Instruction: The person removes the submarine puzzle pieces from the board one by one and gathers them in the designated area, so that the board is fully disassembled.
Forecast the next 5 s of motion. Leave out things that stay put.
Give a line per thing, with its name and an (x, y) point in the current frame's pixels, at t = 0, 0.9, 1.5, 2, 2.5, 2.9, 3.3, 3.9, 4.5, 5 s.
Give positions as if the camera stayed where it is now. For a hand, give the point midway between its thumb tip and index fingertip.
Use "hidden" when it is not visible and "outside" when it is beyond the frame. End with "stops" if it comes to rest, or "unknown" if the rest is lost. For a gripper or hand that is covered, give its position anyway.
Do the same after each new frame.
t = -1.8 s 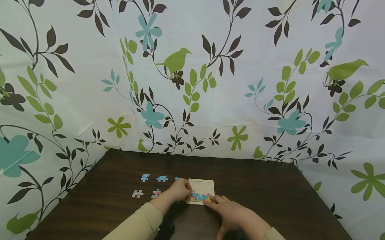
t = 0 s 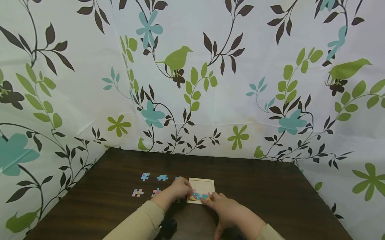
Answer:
orange and blue corner puzzle piece: (193, 197) (193, 196) (174, 193) (139, 204) (125, 216) (123, 217) (124, 217) stops
left hand: (190, 197) (189, 196) (170, 192) (134, 203) (120, 213) (116, 215) (117, 215) (135, 203) (195, 199) (196, 201)

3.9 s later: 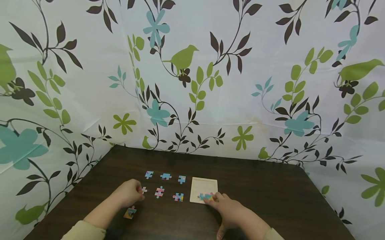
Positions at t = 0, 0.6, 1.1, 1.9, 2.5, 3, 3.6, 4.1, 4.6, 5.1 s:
turquoise edge puzzle piece: (203, 197) (203, 197) (205, 198) (201, 197) (167, 203) (153, 215) stops
left hand: (139, 200) (198, 198) (199, 201) (196, 196) (162, 201) (148, 213) (145, 214) (150, 211) (187, 196) (208, 199)

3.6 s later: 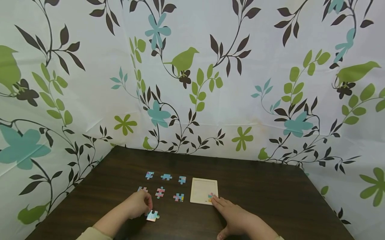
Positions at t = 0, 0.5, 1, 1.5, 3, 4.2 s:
yellow and pink corner puzzle piece: (210, 197) (210, 197) (210, 197) (210, 197) (214, 197) (174, 218)
left hand: (146, 214) (150, 211) (188, 196) (209, 199) (210, 197) (172, 215)

